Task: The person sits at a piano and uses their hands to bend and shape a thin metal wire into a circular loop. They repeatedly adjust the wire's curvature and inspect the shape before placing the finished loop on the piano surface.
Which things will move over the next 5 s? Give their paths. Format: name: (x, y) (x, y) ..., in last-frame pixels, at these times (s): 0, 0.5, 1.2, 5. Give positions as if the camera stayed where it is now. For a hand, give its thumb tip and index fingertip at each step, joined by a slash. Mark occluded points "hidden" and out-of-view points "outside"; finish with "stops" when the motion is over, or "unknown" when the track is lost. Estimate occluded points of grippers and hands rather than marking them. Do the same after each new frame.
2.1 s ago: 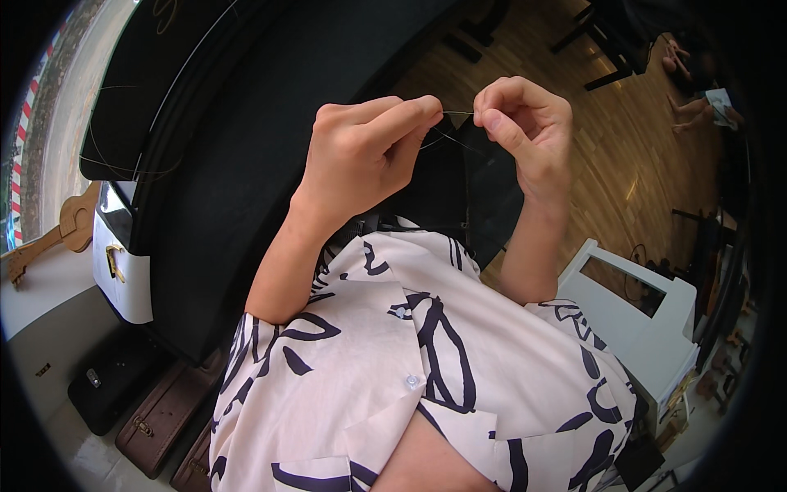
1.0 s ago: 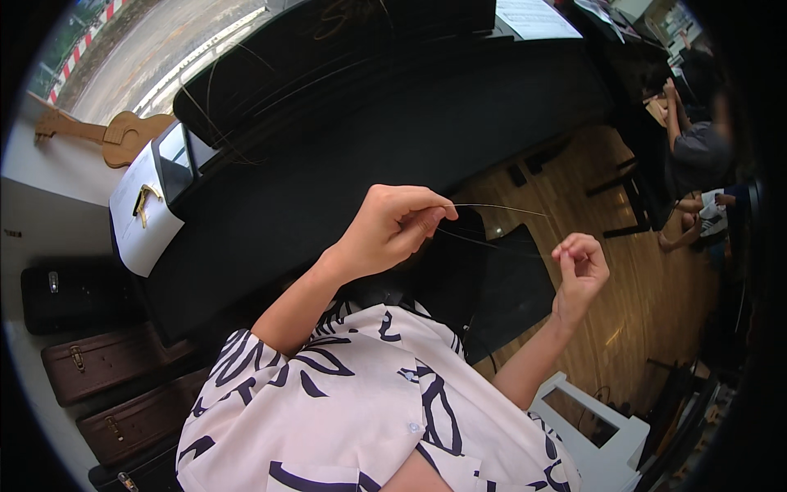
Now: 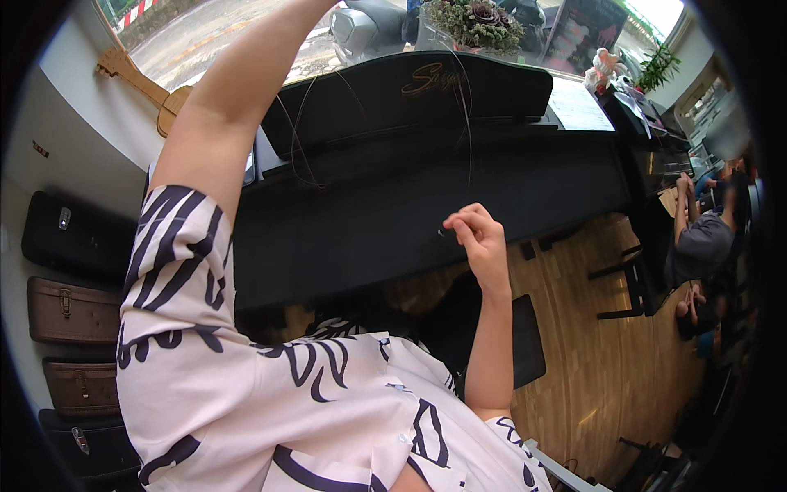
thin silver wire string: (465, 86) (483, 70) (481, 79) (481, 79)
left hand: outside outside/(419, 3) (299, 108)/(349, 110) (291, 327)/(464, 326)
right hand: (455, 222)/(448, 226) (422, 172)/(414, 171) (418, 176)/(416, 168) unknown

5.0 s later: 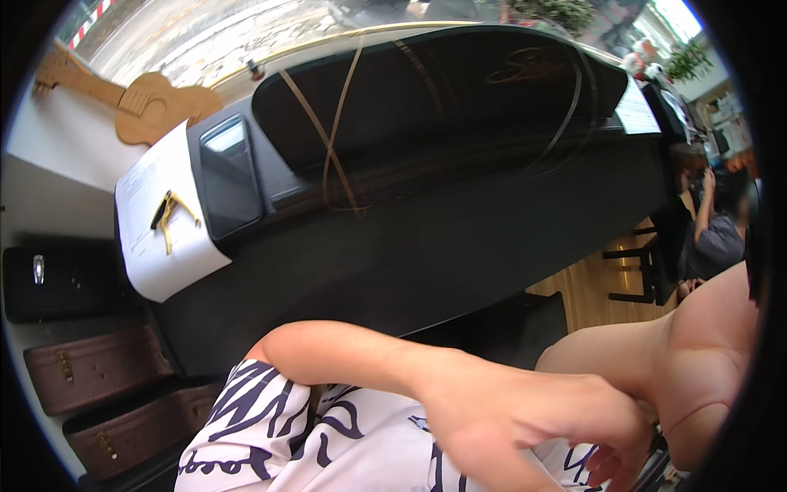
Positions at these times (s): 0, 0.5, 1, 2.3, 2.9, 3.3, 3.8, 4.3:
thick bronze wire string: (325, 138) (325, 138) (325, 138) (328, 172) (309, 222) (293, 206) (244, 213) (142, 258)
left hand: outside outside (575, 467)/(561, 454) (355, 201)/(349, 206) (292, 210)/(298, 215) (297, 206)/(306, 208) (244, 210)/(257, 206) (115, 270)/(123, 248)

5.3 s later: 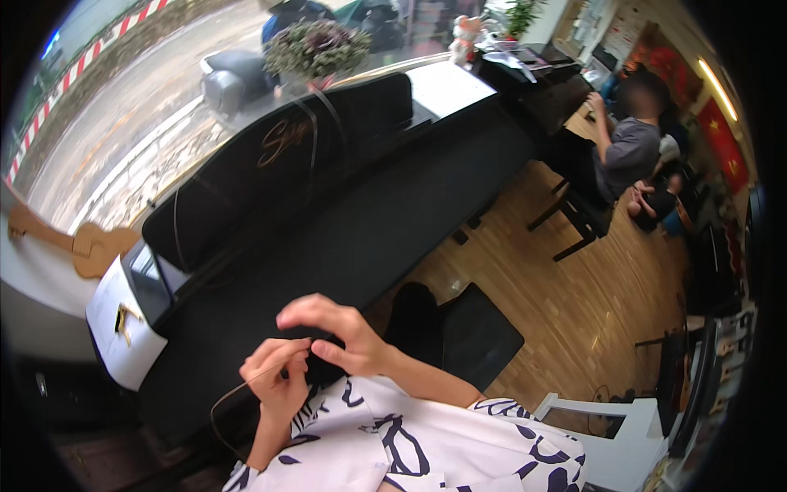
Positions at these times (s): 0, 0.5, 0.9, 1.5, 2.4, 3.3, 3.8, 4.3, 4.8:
thick bronze wire string: (224, 399) (347, 315) (382, 329) (395, 336) (387, 353) (440, 322) (436, 332) stops
left hand: (295, 349)/(300, 345) (381, 328)/(386, 328) (376, 328)/(370, 327) (390, 330)/(394, 324) (381, 356)/(378, 353) (409, 332)/(419, 323) (407, 341)/(412, 339) stops
right hand: (313, 335)/(293, 313) (394, 345)/(393, 364) (395, 347)/(396, 370) (404, 355)/(386, 374) (394, 357)/(399, 371) (451, 347)/(415, 335) (420, 354)/(406, 332) (416, 355)/(400, 331) (424, 337)/(435, 346)

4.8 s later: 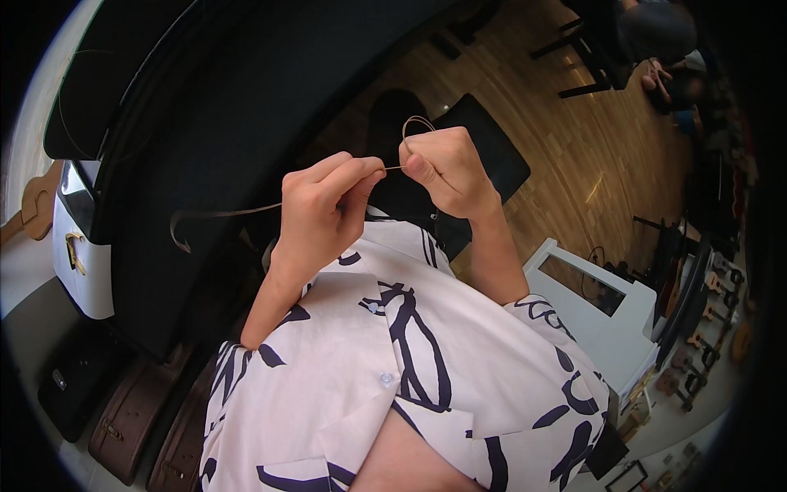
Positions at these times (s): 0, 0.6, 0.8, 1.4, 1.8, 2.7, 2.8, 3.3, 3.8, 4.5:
thick bronze wire string: (407, 148) (407, 158) (408, 149) (420, 119) (418, 117) (393, 140) (383, 153) (377, 165) (398, 131) (406, 138)
left hand: (374, 170)/(379, 168) (383, 142)/(398, 169) (378, 133)/(396, 171) (381, 138)/(390, 145) (388, 177)/(387, 176) (381, 176)/(383, 169) (382, 171)/(382, 162) (355, 135)/(360, 127) (349, 132)/(351, 120) (360, 142)/(357, 118)
right hand: (395, 155)/(417, 169) (449, 146)/(461, 179) (444, 129)/(458, 168) (457, 110)/(465, 152) (444, 115)/(432, 155) (389, 152)/(391, 180) (388, 156)/(394, 193) (397, 146)/(411, 193) (436, 119)/(432, 169) (434, 129)/(449, 170)

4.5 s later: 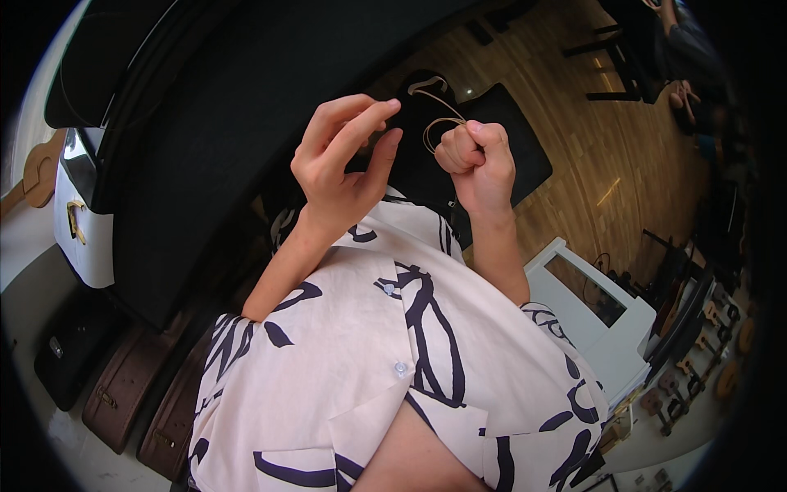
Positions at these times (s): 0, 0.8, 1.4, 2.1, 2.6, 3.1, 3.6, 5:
thick bronze wire string: (443, 127) (430, 136) (426, 131) (424, 131) (423, 129) (421, 124) (422, 126) (428, 119)
left hand: (394, 125)/(396, 100) (389, 115)/(399, 116) (393, 121)/(403, 123) (383, 113)/(395, 112) (390, 116)/(402, 124) (421, 142)/(413, 136) (418, 157)/(413, 129) (412, 133)/(410, 141)
right hand: (475, 122)/(483, 167) (464, 126)/(480, 165) (461, 116)/(474, 158) (457, 116)/(470, 158) (455, 115)/(468, 157) (452, 116)/(464, 157) (448, 120)/(457, 161) (458, 96)/(457, 132)

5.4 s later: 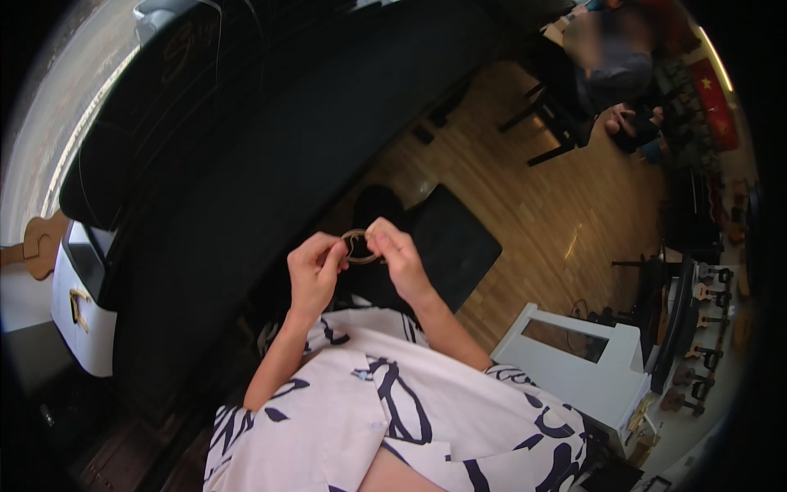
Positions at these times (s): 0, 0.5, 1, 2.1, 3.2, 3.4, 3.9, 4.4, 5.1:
thick bronze wire string: (359, 246) (345, 212) (318, 207) (295, 189) (330, 199) (332, 201) (328, 211) (332, 207) (253, 156)
left hand: (341, 243)/(344, 252) (327, 206)/(327, 211) (293, 187)/(296, 187) (266, 178)/(270, 178) (317, 214)/(321, 209) (309, 207)/(312, 208) (303, 199)/(307, 216) (304, 194)/(310, 219) (214, 141)/(235, 165)
right hand: (378, 229)/(376, 249) (372, 212)/(365, 213) (345, 206)/(335, 203) (322, 194)/(319, 187) (348, 192)/(350, 182) (341, 197)/(350, 193) (336, 223)/(352, 225) (326, 233)/(362, 223) (271, 182)/(280, 165)

